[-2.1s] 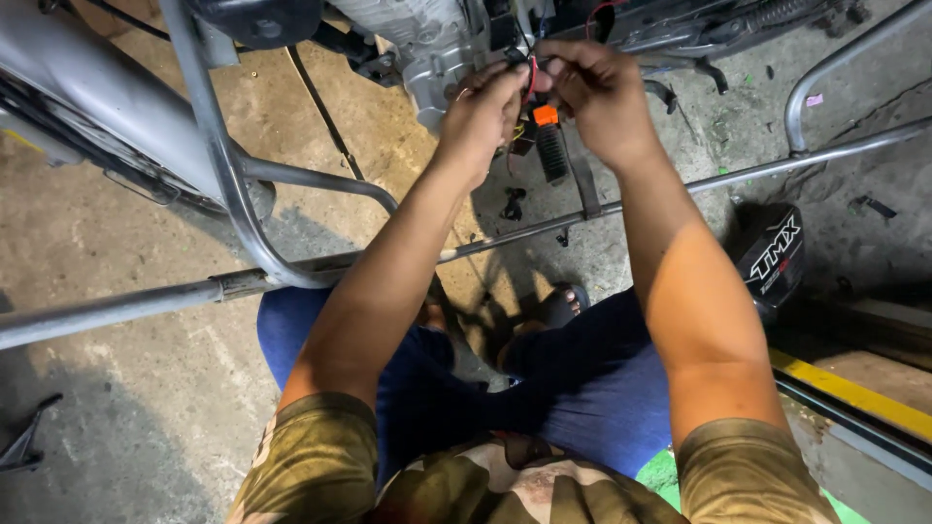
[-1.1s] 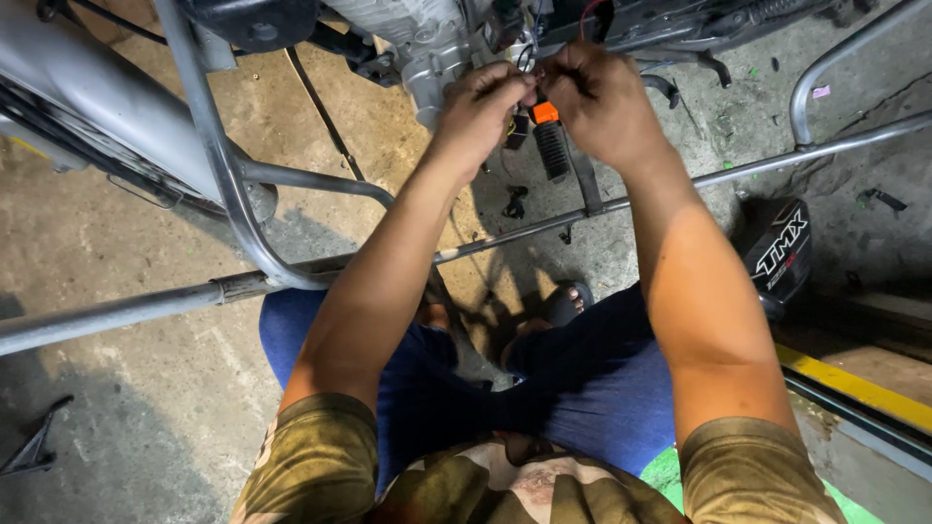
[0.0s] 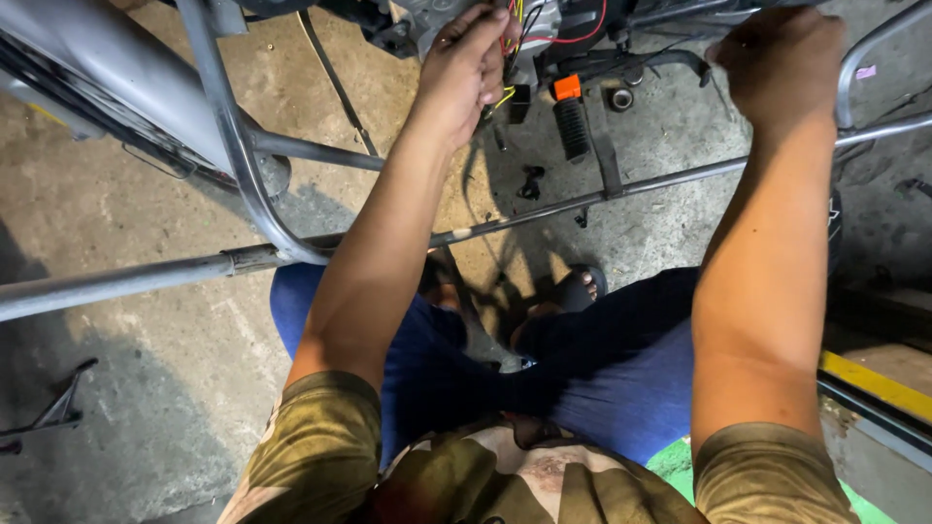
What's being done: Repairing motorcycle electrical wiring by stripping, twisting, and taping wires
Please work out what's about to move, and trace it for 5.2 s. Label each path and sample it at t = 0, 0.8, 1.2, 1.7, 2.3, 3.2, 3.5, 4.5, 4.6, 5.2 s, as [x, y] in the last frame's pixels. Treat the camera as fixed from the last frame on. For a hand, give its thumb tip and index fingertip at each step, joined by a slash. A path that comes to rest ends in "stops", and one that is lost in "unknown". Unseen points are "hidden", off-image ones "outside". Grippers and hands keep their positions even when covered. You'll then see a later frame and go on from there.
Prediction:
bundle of colored wires with black modules: [513, 52] [528, 27] [536, 22] [537, 69] [538, 72] stops
left hand: [505, 19]/[506, 25] [526, 44]/[530, 57] [529, 72]/[537, 55] [525, 51]/[546, 42] [531, 39]/[542, 30] [545, 38]/[545, 36] [544, 42]/[563, 32] [541, 39]/[541, 50] [536, 40]/[549, 42] [539, 40]/[551, 39]
right hand: [719, 43]/[750, 53] [535, 75]/[493, 52] [561, 79]/[520, 75] [550, 42]/[562, 33] [551, 43]/[553, 46] [543, 29]/[551, 46] [548, 28]/[552, 31] [558, 37]/[545, 28] [565, 28]/[544, 15] [555, 40]/[559, 29]

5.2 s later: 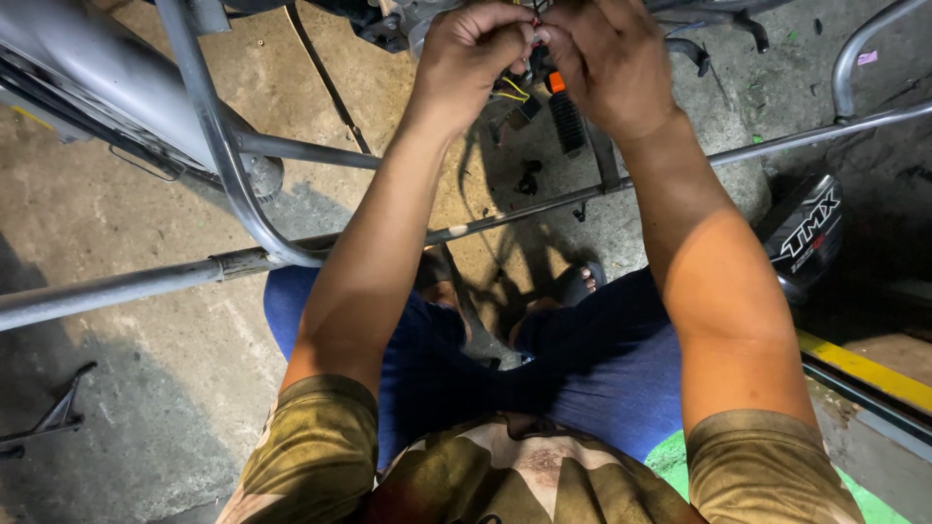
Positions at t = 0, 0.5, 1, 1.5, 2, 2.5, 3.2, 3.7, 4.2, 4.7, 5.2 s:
left hand: [529, 29]/[541, 28] [531, 32]/[544, 29] [537, 33]/[545, 27] [534, 32]/[544, 30] [537, 34]/[548, 23] [534, 26]/[514, 59] [527, 23]/[540, 9] [534, 27]/[543, 21] [535, 31]/[548, 25] [537, 32]/[541, 39] [538, 31]/[543, 50]
right hand: [546, 30]/[550, 17] outside/[570, 35] [554, 32]/[553, 23] [572, 10]/[575, 33] [554, 32]/[554, 25] [577, 18]/[572, 71] [501, 151]/[481, 134] [532, 57]/[564, 49] [535, 46]/[585, 31] [529, 48]/[580, 43] [554, 38]/[554, 22]

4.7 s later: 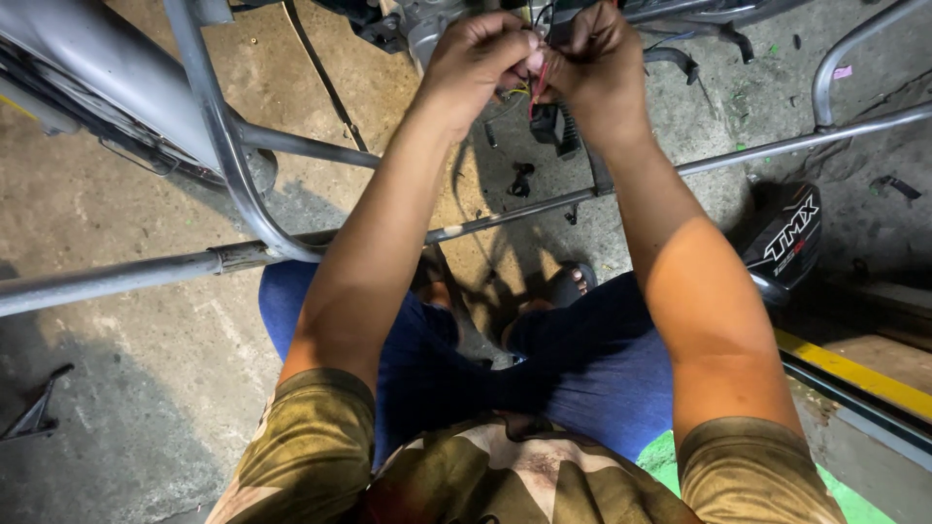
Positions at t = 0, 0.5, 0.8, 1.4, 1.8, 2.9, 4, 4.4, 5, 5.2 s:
left hand: [537, 36]/[540, 43] [537, 35]/[542, 54] [535, 39]/[531, 69] [530, 40]/[524, 65] [533, 59]/[540, 57] [546, 66]/[547, 48] [538, 67]/[546, 47] [552, 61]/[551, 45] [534, 66]/[550, 45] [538, 70]/[552, 48]
right hand: [528, 52]/[578, 48] [554, 42]/[554, 26] [551, 42]/[544, 38] [535, 54]/[535, 42] [549, 52]/[550, 39] [555, 48]/[550, 40] [572, 33]/[552, 31] [561, 52]/[565, 51] [565, 40]/[554, 31] [567, 40]/[560, 37]

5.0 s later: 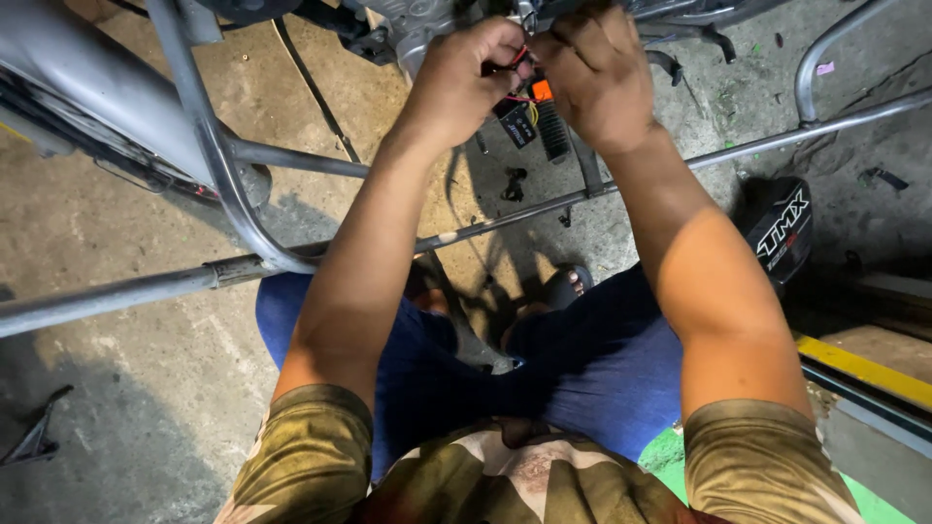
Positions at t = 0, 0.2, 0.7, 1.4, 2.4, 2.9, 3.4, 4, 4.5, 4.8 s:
bundle of colored wires with black modules: [521, 87] [523, 88] [524, 90] [526, 87] [515, 72] [524, 37] [523, 22] [523, 16] outside outside
left hand: [517, 75]/[531, 54] [520, 78]/[533, 57] [533, 70]/[532, 57] [521, 79]/[535, 60] [516, 35]/[512, 32] outside outside outside outside outside
right hand: [545, 48]/[534, 40] [546, 49]/[540, 47] [544, 46]/[531, 75] [536, 58]/[540, 50] [528, 74]/[531, 48] outside outside outside outside outside

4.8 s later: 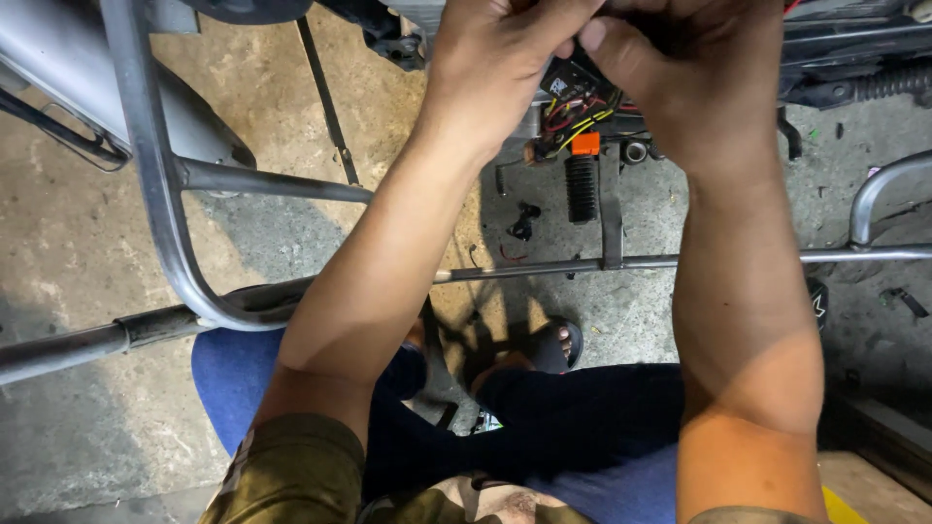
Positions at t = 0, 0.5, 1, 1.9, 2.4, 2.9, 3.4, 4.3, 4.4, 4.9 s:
bundle of colored wires with black modules: [580, 90] [580, 90] [580, 96] [583, 109] [577, 126] [583, 130] [564, 128] [573, 116] [571, 123] [572, 130]
roll of black electrical tape: hidden hidden hidden hidden hidden [587, 33] [572, 2] [588, 5] [591, 3] [577, 8]
left hand: outside/[563, 19] outside/[562, 28] outside/[584, 24] [589, 9]/outside [570, 27]/[573, 12] [580, 45]/outside [571, 7]/outside [568, 6]/[592, 13] [571, 3]/[597, 5] [573, 26]/[574, 6]
right hand: [581, 27]/[587, 10] [607, 3]/[605, 44] [612, 10]/[598, 36] outside/[614, 1] [608, 3]/[599, 7] [619, 37]/[607, 20] [581, 36]/[578, 39] [617, 0]/[609, 40] [589, 21]/[585, 1] [582, 35]/[574, 43]

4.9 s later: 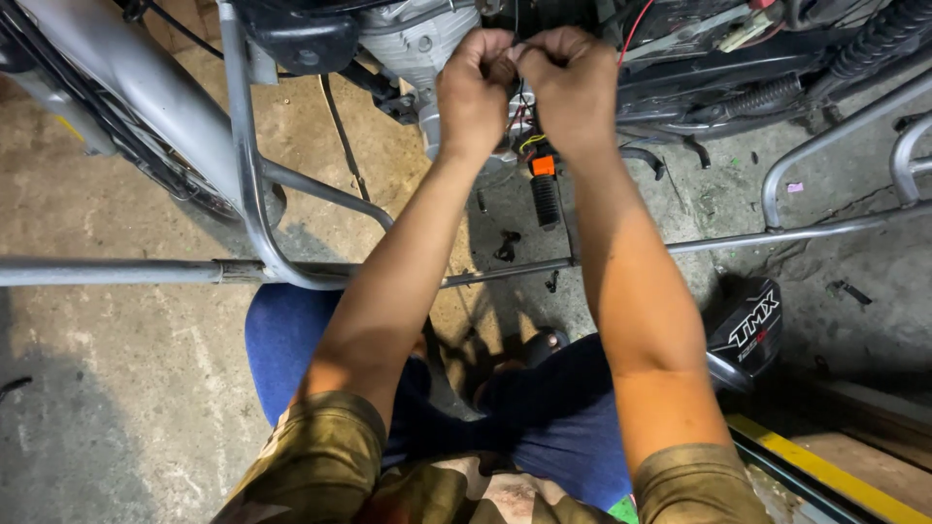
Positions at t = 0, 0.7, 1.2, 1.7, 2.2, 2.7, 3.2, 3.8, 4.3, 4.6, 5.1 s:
bundle of colored wires with black modules: [521, 111] [519, 116] [516, 113] [518, 126] [519, 112] [506, 149] [505, 116] [514, 116] [520, 112] [518, 123] hidden
roll of black electrical tape: [514, 40] [503, 43] [513, 46] [520, 47] [526, 48] [513, 47] [500, 45] [509, 56] [532, 46] [524, 48] [520, 69]
left hand: [514, 52]/[513, 41] [507, 46]/[515, 47] [503, 43]/[510, 47] [513, 52]/[504, 40] [516, 59]/[526, 46] [513, 74]/[508, 58] [496, 40]/[502, 55] [499, 65]/[499, 46] [511, 52]/[519, 51] [510, 60]/[510, 58] [519, 70]/[507, 55]
right hand: [517, 49]/[513, 54] [515, 64]/[515, 57] [528, 57]/[513, 64] [525, 69]/[518, 69] [529, 46]/[530, 52] [517, 91]/[490, 78] [512, 60]/[512, 57] [518, 61]/[517, 70] [518, 52]/[526, 38] [528, 61]/[526, 71] [493, 106]/[491, 81]

